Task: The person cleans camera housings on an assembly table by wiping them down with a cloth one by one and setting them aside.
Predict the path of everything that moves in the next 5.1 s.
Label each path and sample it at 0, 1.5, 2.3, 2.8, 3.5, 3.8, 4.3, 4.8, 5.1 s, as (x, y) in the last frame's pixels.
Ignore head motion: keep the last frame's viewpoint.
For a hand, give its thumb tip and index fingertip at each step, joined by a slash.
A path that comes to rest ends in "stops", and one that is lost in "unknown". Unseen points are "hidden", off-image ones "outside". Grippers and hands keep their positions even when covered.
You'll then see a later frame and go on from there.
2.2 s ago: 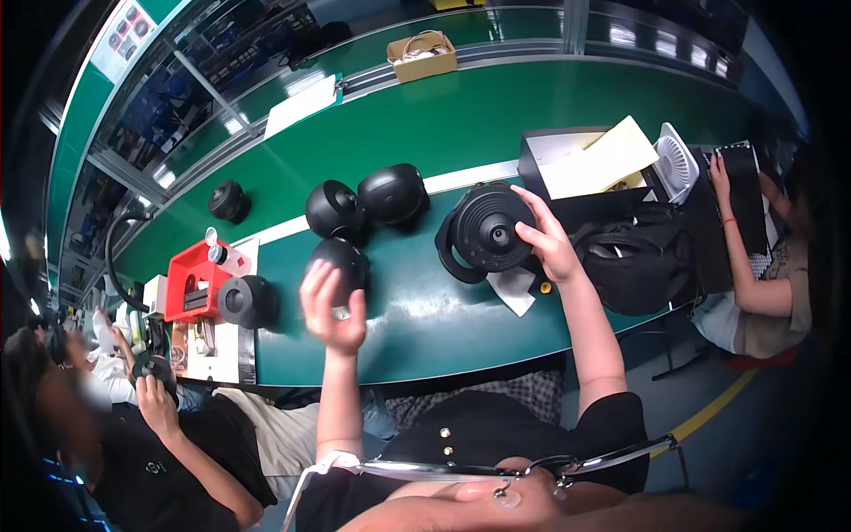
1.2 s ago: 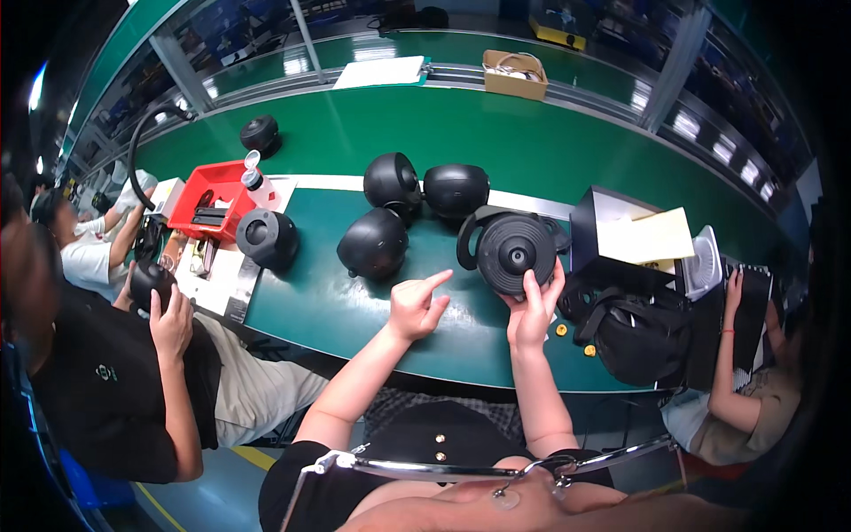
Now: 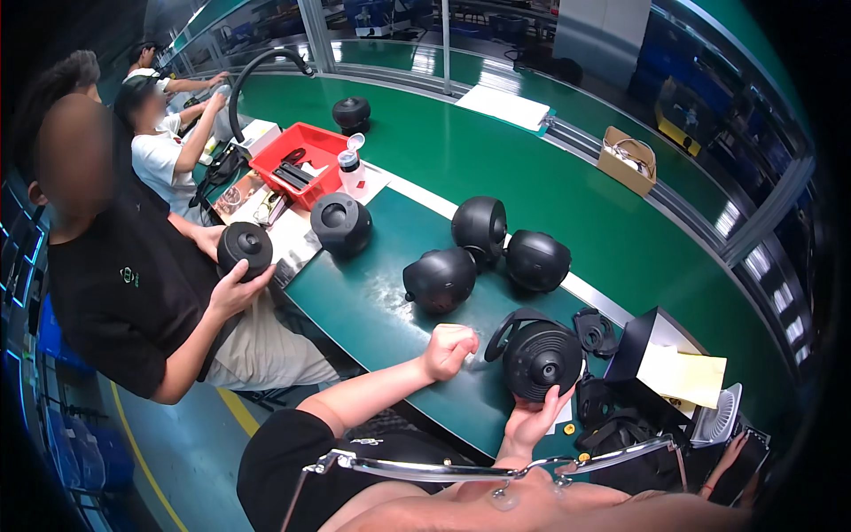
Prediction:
black round camera housing: (540, 359) (513, 364) (516, 333) (511, 325) (529, 316) (579, 268) (599, 196) (588, 130) (575, 142)
white wiping cloth: (562, 411) (562, 411) (562, 411) (562, 411) (559, 370) (601, 338) (568, 237) (607, 235) (598, 203)
left hand: (475, 340)/(470, 351) (499, 325)/(508, 307) (491, 287)/(515, 303) (476, 282)/(503, 290) (494, 279)/(523, 289) (550, 218)/(565, 225) (592, 157)/(581, 160) (563, 86)/(566, 110) (548, 99)/(553, 112)
right hand: (557, 386)/(577, 371) (530, 384)/(561, 350) (542, 366)/(545, 364) (567, 382)/(573, 379) (554, 386)/(557, 374) (624, 338)/(622, 331) (562, 236)/(567, 215) (617, 232)/(615, 232) (607, 197)/(603, 197)

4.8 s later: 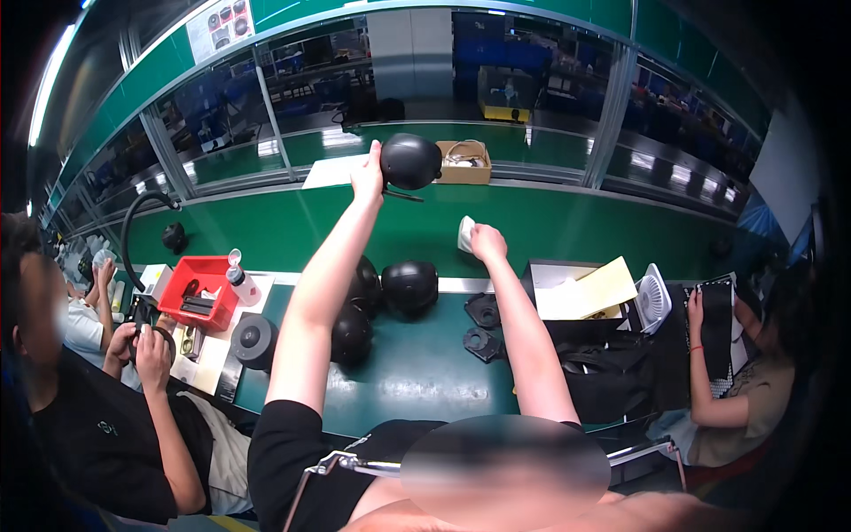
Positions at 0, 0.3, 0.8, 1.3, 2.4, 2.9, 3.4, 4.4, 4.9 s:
black round camera housing: (410, 164) (404, 178) (414, 195) (378, 172) (400, 192) (400, 196) (410, 201) (467, 231) (461, 237)
white wiping cloth: (467, 234) (445, 215) (425, 238) (496, 207) (410, 223) (458, 206) (494, 201) (499, 221) (474, 212)
left hand: (376, 140)/(387, 156) (368, 157)/(379, 163) (380, 168)/(402, 174) (348, 177)/(377, 165) (361, 190)/(400, 190) (362, 190)/(395, 195) (398, 191)/(385, 194) (464, 261)/(440, 203) (466, 237)/(459, 188)
right hand: (475, 227)/(475, 228) (451, 206)/(449, 207) (414, 253)/(410, 227) (500, 206)/(504, 206) (439, 239)/(411, 229) (469, 223)/(459, 193) (492, 194)/(487, 194) (488, 220)/(468, 213) (457, 242)/(480, 207)

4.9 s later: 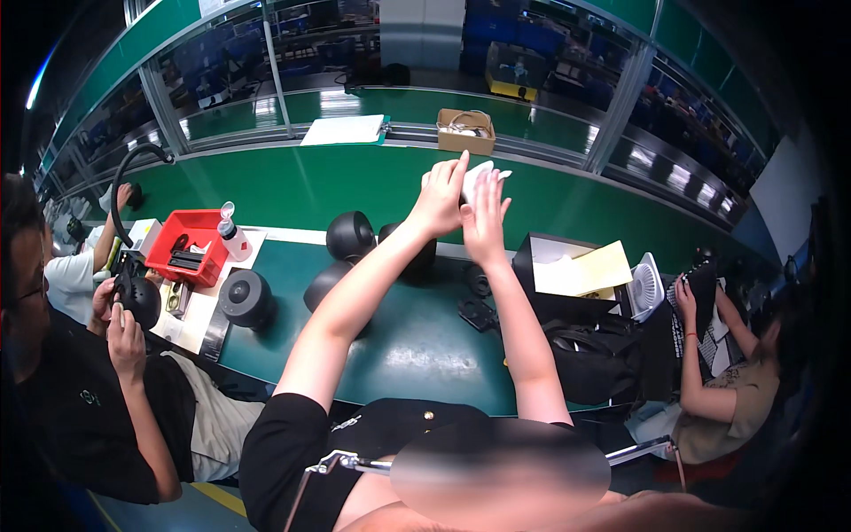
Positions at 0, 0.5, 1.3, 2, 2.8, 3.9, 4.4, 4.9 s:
black round camera housing: (463, 202) (476, 196) (490, 221) (438, 302) (417, 350) (419, 290) (410, 291) (440, 206)
white wiping cloth: (477, 178) (511, 174) (497, 216) (483, 254) (486, 275) (428, 306) (475, 316) (475, 317)
left hand: (467, 204)/(465, 154) (453, 223)/(471, 183) (452, 241)/(481, 202) (441, 278)/(423, 256) (425, 319)/(403, 281) (429, 335)/(409, 296) (421, 338)/(401, 292) (427, 299)/(390, 265)
right hand: (459, 207)/(484, 175) (507, 188)/(501, 183) (528, 201)/(483, 193) (484, 259)/(472, 249) (483, 256)/(493, 255) (408, 341)/(395, 323) (490, 325)/(484, 306) (487, 224)/(512, 194)

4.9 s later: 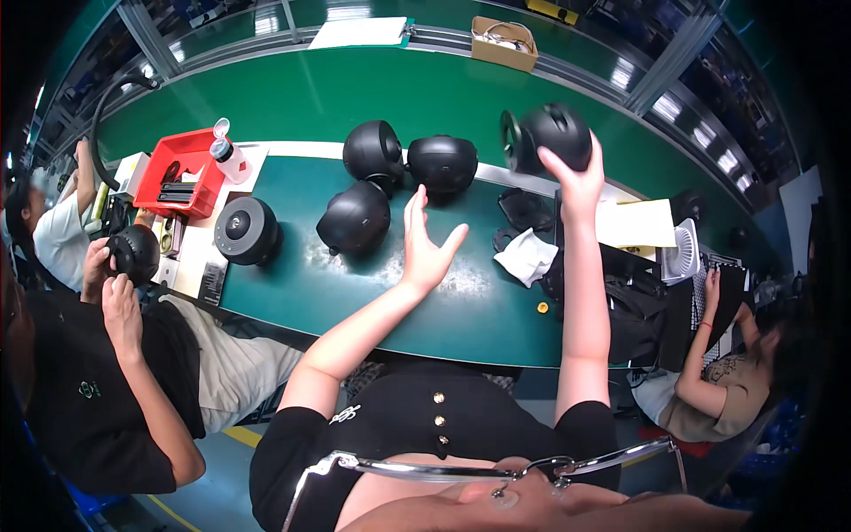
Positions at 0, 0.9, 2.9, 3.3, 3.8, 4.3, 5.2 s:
black round camera housing: (549, 141) (529, 105) stops
black round camera housing: (441, 164) (443, 162) (529, 191) (499, 174) (485, 181) (467, 159) (485, 165)
white wiping cloth: (527, 257) (527, 257) (527, 257) (527, 256) (506, 173) (541, 155) (503, 160)
left hand: (463, 229)/(421, 187) (417, 210)/(413, 196) (494, 216)/(486, 159) (484, 207)/(472, 157) (479, 205)/(468, 163) (460, 168)/(448, 152) (474, 189)/(457, 149)
right hand: (544, 153)/(573, 124) (442, 189)/(456, 131) (533, 199)/(529, 179) (527, 248)/(536, 217) (506, 205)/(509, 174) (537, 163)/(537, 153) (507, 159)/(507, 147)

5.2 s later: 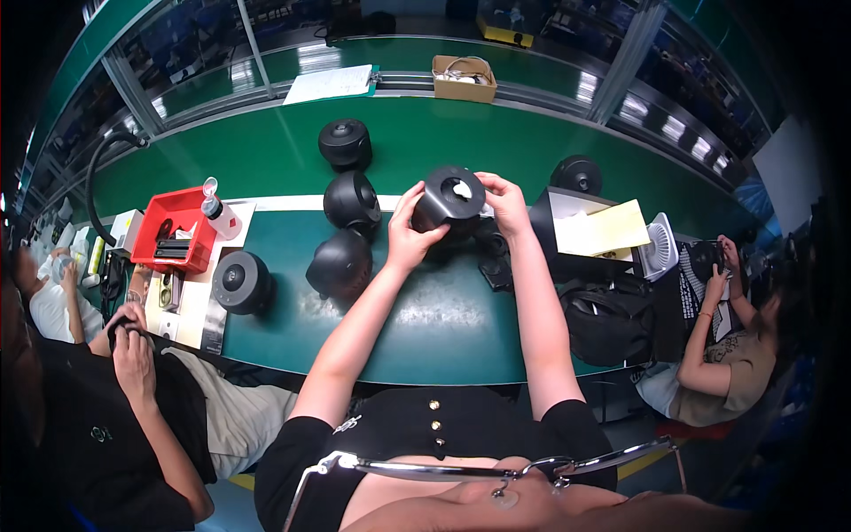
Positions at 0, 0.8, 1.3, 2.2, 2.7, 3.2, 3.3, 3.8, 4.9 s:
black round camera housing: (448, 202) (456, 231) (457, 216) (425, 182) (385, 131) (401, 143) stops
black round camera housing: (576, 177) (576, 177) (576, 177) (576, 177) (576, 177) (576, 177) (448, 158) (437, 215) (509, 206)
white wiping cloth: (468, 194) (483, 151) (489, 202) (459, 279) stops
left hand: (445, 225)/(425, 190) (421, 211)/(438, 206) (412, 205)/(435, 204) (402, 187)/(433, 188) (432, 210)/(418, 195) (427, 211)/(426, 202) (432, 208)/(431, 200) (421, 196)/(428, 181) (414, 191)/(444, 194)
right hand: (473, 192)/(472, 180) (486, 155)/(489, 152) (493, 202)/(492, 197) (486, 224)/(489, 206) (417, 159)/(431, 109) (465, 153)/(479, 119) (485, 157)/(503, 130) (492, 187)/(487, 180) (512, 224)/(515, 218)

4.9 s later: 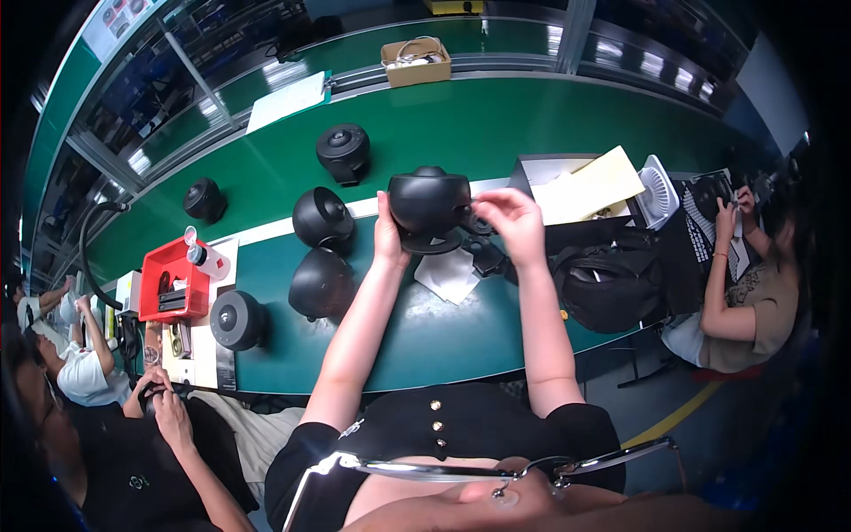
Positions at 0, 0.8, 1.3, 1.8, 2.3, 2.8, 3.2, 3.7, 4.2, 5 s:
black round camera housing: (428, 207) (399, 189) (388, 189) (377, 189) (363, 189) (365, 193) (360, 193) (360, 187) (363, 193) (368, 191)
white wiping cloth: (448, 274) (403, 235) (414, 224) (414, 214) (430, 256) (430, 256) (425, 205) (357, 208) (392, 180) (410, 183)
left hand: (378, 192)/(412, 186) (371, 196)/(374, 190) (366, 190)/(370, 192) (348, 192)/(375, 179) (355, 199)/(385, 181) (345, 205)/(386, 184) (344, 195)/(386, 181) (350, 194)/(387, 184) (343, 195)/(383, 184) (350, 191)/(390, 182)
right hand: (484, 205)/(486, 197) (412, 250)/(414, 234) (426, 221)/(425, 220) (428, 193)/(414, 201) (453, 211)/(455, 207) (434, 199)/(431, 194) (435, 192)/(436, 184) (390, 218)/(374, 207) (419, 190)/(403, 180) (439, 187)/(424, 174)

